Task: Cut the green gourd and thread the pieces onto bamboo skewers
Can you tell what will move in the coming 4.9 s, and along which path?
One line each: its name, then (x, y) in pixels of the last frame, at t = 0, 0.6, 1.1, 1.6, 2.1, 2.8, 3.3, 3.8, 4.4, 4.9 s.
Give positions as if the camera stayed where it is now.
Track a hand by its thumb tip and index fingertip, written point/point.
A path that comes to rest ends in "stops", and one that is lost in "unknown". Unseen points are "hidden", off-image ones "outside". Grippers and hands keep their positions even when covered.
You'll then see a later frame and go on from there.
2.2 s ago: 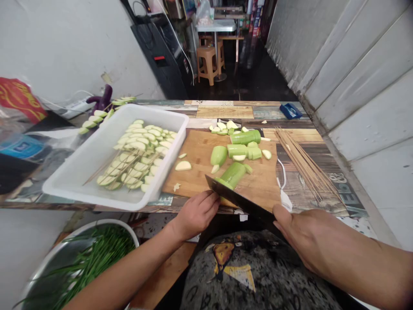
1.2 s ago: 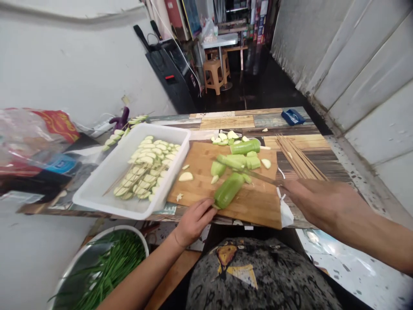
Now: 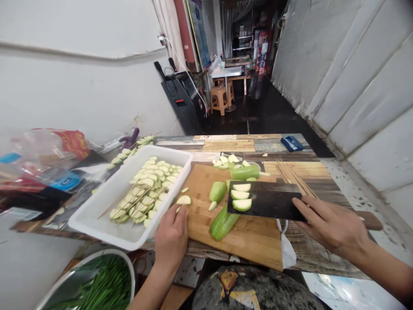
cleaver with wooden handle: (281, 202) (278, 202) (292, 152) (268, 147) (251, 144) stops
sliced green gourd half: (223, 224) (223, 224) (223, 224) (223, 224) (223, 224) (235, 217) (227, 201) (215, 195) (228, 196) (228, 196)
bamboo skewer: hidden hidden hidden hidden hidden hidden (321, 188) (295, 211) (245, 207) (234, 199)
right hand: (299, 216)/(295, 202) (303, 214)/(294, 207) (304, 161)/(308, 159) unknown

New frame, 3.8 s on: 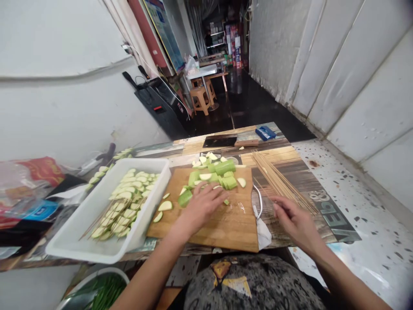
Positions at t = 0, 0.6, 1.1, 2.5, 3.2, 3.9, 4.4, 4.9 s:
sliced green gourd half: (188, 196) (202, 195) stops
bamboo skewer: (263, 195) (214, 201) (206, 196) (207, 197) (208, 196) (210, 210) (221, 200) (226, 197)
half-moon gourd slice: hidden (196, 184) (190, 184) (195, 185) (196, 185) (185, 191) (229, 202) (234, 199)
left hand: (217, 202)/(228, 194) (195, 183)/(199, 182) (188, 185)/(190, 181) (193, 185)/(194, 183) (196, 185)/(196, 184) (187, 193)/(187, 192) (207, 199)/(207, 192) (212, 189)/(207, 182)
right hand: (275, 207)/(269, 200) (222, 210)/(217, 203) (212, 203)/(206, 200) (213, 204)/(208, 204) (213, 203)/(208, 205) (223, 220)/(218, 226) (232, 209)/(227, 213) (236, 206)/(232, 210)

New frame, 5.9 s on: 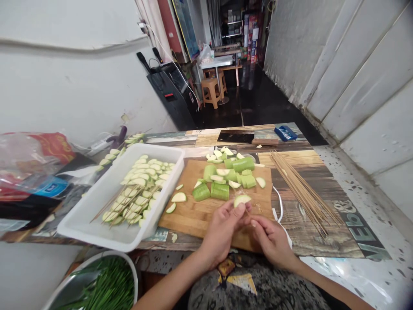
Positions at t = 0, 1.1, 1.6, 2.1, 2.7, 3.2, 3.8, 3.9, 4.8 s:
bamboo skewer: (248, 214) (242, 201) (239, 203) (228, 208) (227, 209) (227, 208) (228, 209) (228, 209) (232, 210)
half-moon gourd slice: (242, 201) (244, 204) (244, 205) (239, 217) (239, 219) (239, 216) (239, 217) stops
half-moon gourd slice: hidden (212, 192) (217, 193) (199, 187) (200, 184) (201, 185) (203, 186) (204, 186) (208, 185)
left hand: (242, 205)/(244, 199) (218, 186)/(214, 184) (217, 196)/(219, 189) (201, 184)/(201, 181) (197, 186)/(198, 181) (198, 186)/(199, 181) (200, 186)/(201, 180) (201, 187)/(202, 181) (206, 186)/(208, 184)
right hand: (254, 223)/(247, 224) (254, 218)/(247, 219) (254, 219)/(247, 221) (253, 231)/(245, 231) stops

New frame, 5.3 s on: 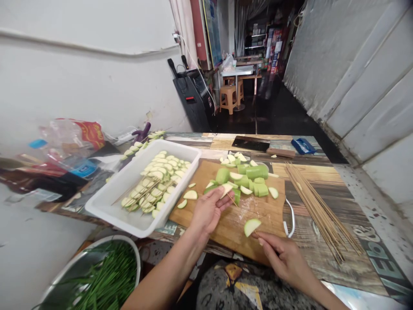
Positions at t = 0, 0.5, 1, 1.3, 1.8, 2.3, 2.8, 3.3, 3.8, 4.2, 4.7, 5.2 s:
bamboo skewer: (243, 215) (247, 216) (261, 205) (263, 207) (261, 207) (241, 212) (240, 211) (241, 212) (243, 212) (242, 211) (242, 211) (246, 209)
half-moon gourd slice: (252, 226) (252, 224) (265, 212) (266, 213) (265, 213) (248, 222) (249, 221) (250, 222) (251, 222) (249, 221) (248, 221) (252, 217)
half-moon gourd slice: (226, 189) (237, 197) (260, 202) (261, 203) (260, 204) (242, 213) (242, 213) (243, 214) (244, 213) (243, 212) (242, 211) (246, 207)
half-moon gourd slice: hidden hidden hidden hidden (226, 182) (215, 178) (217, 180) (219, 182) (224, 185) (226, 182) (227, 183) (237, 190)
left hand: (223, 188)/(225, 186) (234, 195)/(235, 194) (239, 189)/(238, 188) (242, 188)/(232, 186) (230, 186)/(231, 179) (215, 179)/(215, 173) (215, 180)/(218, 179) (216, 181)/(219, 180) (221, 184)/(225, 184) (222, 181)/(225, 179) (224, 180)/(224, 180) (236, 187)/(237, 187)
right hand: (261, 243)/(251, 234) (262, 240)/(250, 232) (270, 230)/(261, 221) (274, 229)/(264, 222) (272, 229)/(262, 222) (258, 235)/(248, 230) (259, 235)/(248, 229) (259, 236)/(249, 229) (261, 237)/(250, 229) (258, 236)/(248, 228) (257, 237)/(245, 227) (259, 233)/(248, 225)

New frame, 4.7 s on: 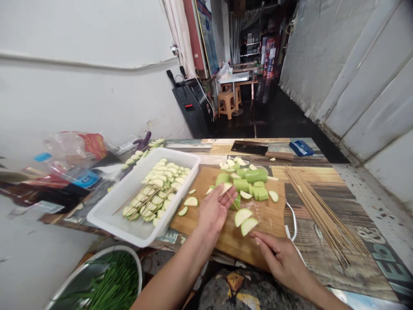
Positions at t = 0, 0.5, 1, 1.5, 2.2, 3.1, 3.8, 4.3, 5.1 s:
bamboo skewer: (243, 216) (247, 214) (265, 206) (268, 209) (254, 212) (250, 217) (250, 218) (249, 217) (249, 215)
half-moon gourd slice: (248, 226) (252, 222) (269, 215) (271, 217) (260, 221) (256, 226) (256, 226) (255, 225) (253, 223)
half-moon gourd slice: (243, 216) (246, 212) (264, 205) (267, 208) (254, 211) (249, 217) (249, 217) (249, 216) (248, 214)
half-moon gourd slice: (226, 188) (237, 195) (259, 196) (262, 200) (248, 204) (243, 208) stops
half-moon gourd slice: hidden hidden hidden hidden (223, 188) (229, 183) (227, 185) (230, 186) (233, 187)
left hand: (223, 185)/(224, 185) (235, 192)/(237, 191) (235, 182)/(234, 176) (245, 178)/(240, 177) (226, 190)/(232, 184) (229, 181)/(231, 181) (225, 183)/(230, 182) (229, 183)/(231, 183) (231, 184)/(232, 183)
right hand: (258, 242)/(246, 232) (260, 238)/(249, 230) (276, 232)/(266, 224) (279, 233)/(269, 227) (268, 234)/(259, 232) (266, 241)/(256, 236) (267, 241)/(255, 234) (263, 240)/(253, 233) (261, 240)/(251, 232)

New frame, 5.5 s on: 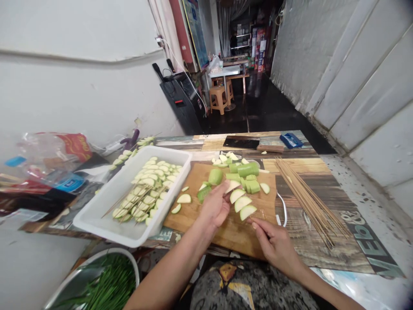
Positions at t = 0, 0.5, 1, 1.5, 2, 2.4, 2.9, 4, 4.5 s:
bamboo skewer: (243, 205) (231, 204) (147, 183) (142, 190) (136, 199) stops
bamboo skewer: hidden hidden hidden hidden hidden (315, 188) (286, 202) (252, 208) (240, 207)
half-moon gourd slice: (248, 212) (237, 209) (205, 202) (174, 195) (145, 188) stops
half-moon gourd slice: (243, 203) (232, 200) (204, 194) (176, 188) (150, 183) stops
half-moon gourd slice: (237, 195) (226, 194) (202, 188) (178, 183) (155, 178) stops
half-moon gourd slice: (232, 186) (220, 185) (161, 164) (160, 168) (160, 173) stops
left hand: (230, 181)/(234, 182) (223, 191)/(226, 189) (163, 168)/(162, 171) (175, 175)/(172, 178) (199, 195)/(202, 187) (229, 204)/(231, 188) (234, 206)/(234, 190) (221, 187)/(221, 181) (217, 186)/(220, 179)
right hand: (255, 227)/(246, 221) (249, 227)/(242, 220) (258, 227)/(249, 226) (322, 193)/(317, 193) unknown

